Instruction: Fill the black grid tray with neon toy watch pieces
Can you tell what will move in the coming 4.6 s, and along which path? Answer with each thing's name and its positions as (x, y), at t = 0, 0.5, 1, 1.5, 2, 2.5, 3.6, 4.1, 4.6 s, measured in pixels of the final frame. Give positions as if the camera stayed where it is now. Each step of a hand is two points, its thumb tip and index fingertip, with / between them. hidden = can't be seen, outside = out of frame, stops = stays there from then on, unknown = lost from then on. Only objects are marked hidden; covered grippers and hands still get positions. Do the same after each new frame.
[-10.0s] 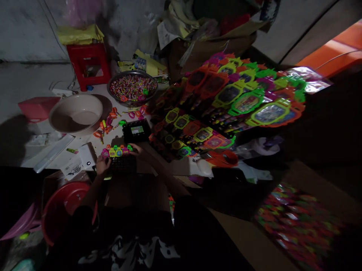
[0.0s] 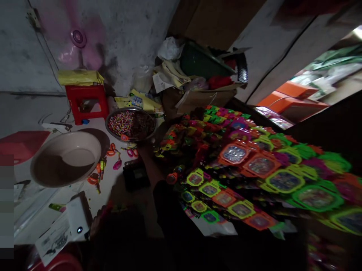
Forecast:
black grid tray: hidden (113, 253) outside outside outside outside outside stops
magenta toy watch piece: hidden (107, 209) (109, 210) (111, 215) (110, 219) (112, 216) hidden (118, 213) (110, 215)
magenta toy watch piece: hidden hidden hidden (115, 184) (119, 204) (150, 225) (124, 230) (121, 225) (116, 232)

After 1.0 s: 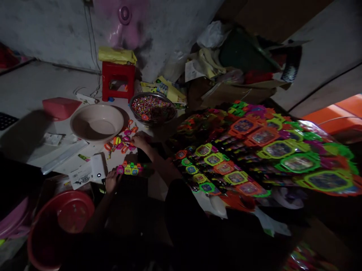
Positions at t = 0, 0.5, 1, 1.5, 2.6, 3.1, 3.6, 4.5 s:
black grid tray: (131, 183) (131, 185) (133, 192) (137, 191) (145, 189) stops
magenta toy watch piece: (120, 169) (121, 173) (120, 175) (122, 174) hidden (127, 173) (121, 172) (118, 177)
magenta toy watch piece: hidden (127, 152) (132, 160) (154, 179) (130, 183) (129, 180) (123, 184) (140, 185)
left hand: (120, 174)/(119, 171) (121, 178)/(121, 177) (121, 182)/(121, 180) (122, 182)/(123, 181) unknown
right hand: (131, 141)/(130, 141) (128, 154)/(128, 153) (132, 157)/(131, 147) (148, 187)/(145, 184) (131, 193)/(129, 191) (128, 188)/(126, 185) (123, 188)/(121, 184) (137, 190)/(136, 190)

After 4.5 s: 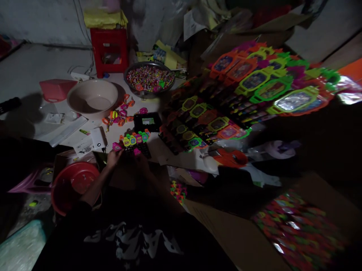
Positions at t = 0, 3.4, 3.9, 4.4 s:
magenta toy watch piece: (117, 147) hidden (126, 149) (123, 147)
magenta toy watch piece: (137, 152) (126, 155) (124, 154) (122, 153)
right hand: (134, 156)/(134, 156) (126, 159)/(125, 157) (125, 158)/(122, 156) (124, 157)/(121, 153)

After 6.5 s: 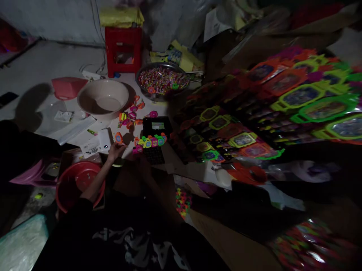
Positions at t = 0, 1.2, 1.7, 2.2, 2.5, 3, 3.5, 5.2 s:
magenta toy watch piece: (139, 149) (144, 153) (142, 153) (137, 149) (137, 149) (137, 149) (138, 150) (131, 147)
orange toy watch piece: (119, 139) (130, 147) (131, 146) (132, 145) (132, 146) (133, 145) (135, 144) (131, 138)
yellow toy watch piece: (123, 117) (123, 117) (123, 117) (123, 117) (123, 117) (123, 117) (123, 117) (115, 155)
left hand: (126, 146)/(124, 145) (137, 152)/(136, 149) unknown
right hand: (136, 160)/(136, 157) (139, 162)/(141, 161) (139, 162)/(140, 160) (138, 154)/(138, 147) (137, 152)/(136, 147) (137, 153)/(136, 148) (139, 152)/(136, 149) (126, 167)/(124, 166)

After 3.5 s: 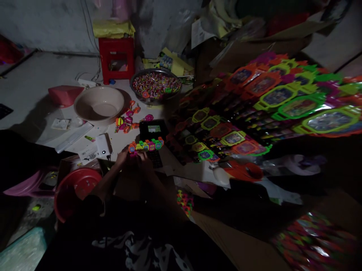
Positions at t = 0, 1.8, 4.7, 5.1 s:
magenta toy watch piece: (136, 154) (129, 151) stops
yellow toy watch piece: (119, 122) (113, 160) (136, 152) (135, 154)
left hand: (133, 157)/(133, 147) (115, 173)/(116, 174) unknown
right hand: (137, 156)/(134, 153) (125, 171)/(123, 171) (135, 161)/(133, 160) (134, 160)/(133, 157)

